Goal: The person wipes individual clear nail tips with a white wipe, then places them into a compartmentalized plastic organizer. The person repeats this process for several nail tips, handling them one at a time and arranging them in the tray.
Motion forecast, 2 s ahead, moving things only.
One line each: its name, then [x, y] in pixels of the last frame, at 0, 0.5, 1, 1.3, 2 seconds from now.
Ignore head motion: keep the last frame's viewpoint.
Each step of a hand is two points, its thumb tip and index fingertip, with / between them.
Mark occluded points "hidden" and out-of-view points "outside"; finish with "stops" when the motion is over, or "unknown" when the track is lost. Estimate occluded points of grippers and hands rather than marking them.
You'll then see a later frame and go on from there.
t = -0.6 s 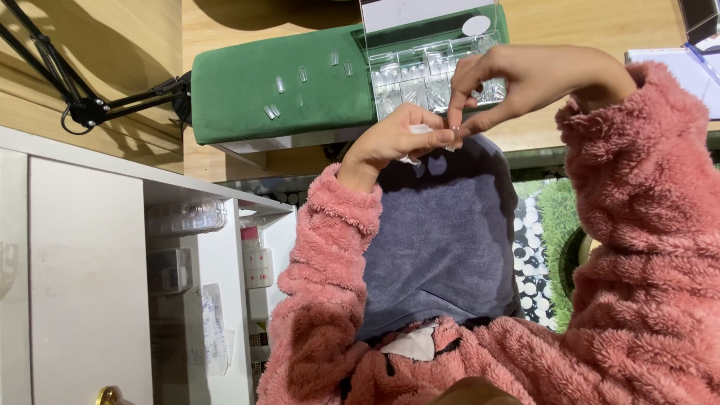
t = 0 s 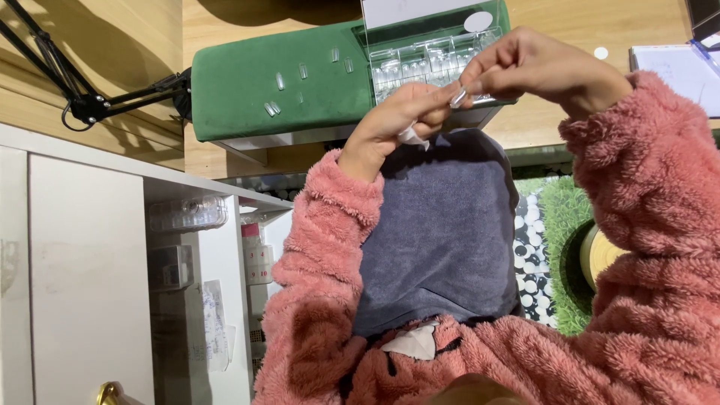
white wipe: [412, 137] [416, 59] [443, 51] [449, 47] hidden
clear nail tip: [458, 98] [471, 46] hidden hidden hidden
left hand: [458, 91]/[470, 112] [449, 46]/[454, 39] [455, 51]/[456, 47] [452, 47]/[456, 47] [446, 57]/[445, 53]
right hand: [471, 92]/[467, 101] [471, 43]/[486, 49] [460, 52]/[469, 56] [457, 50]/[473, 51] [468, 51]/[476, 47]

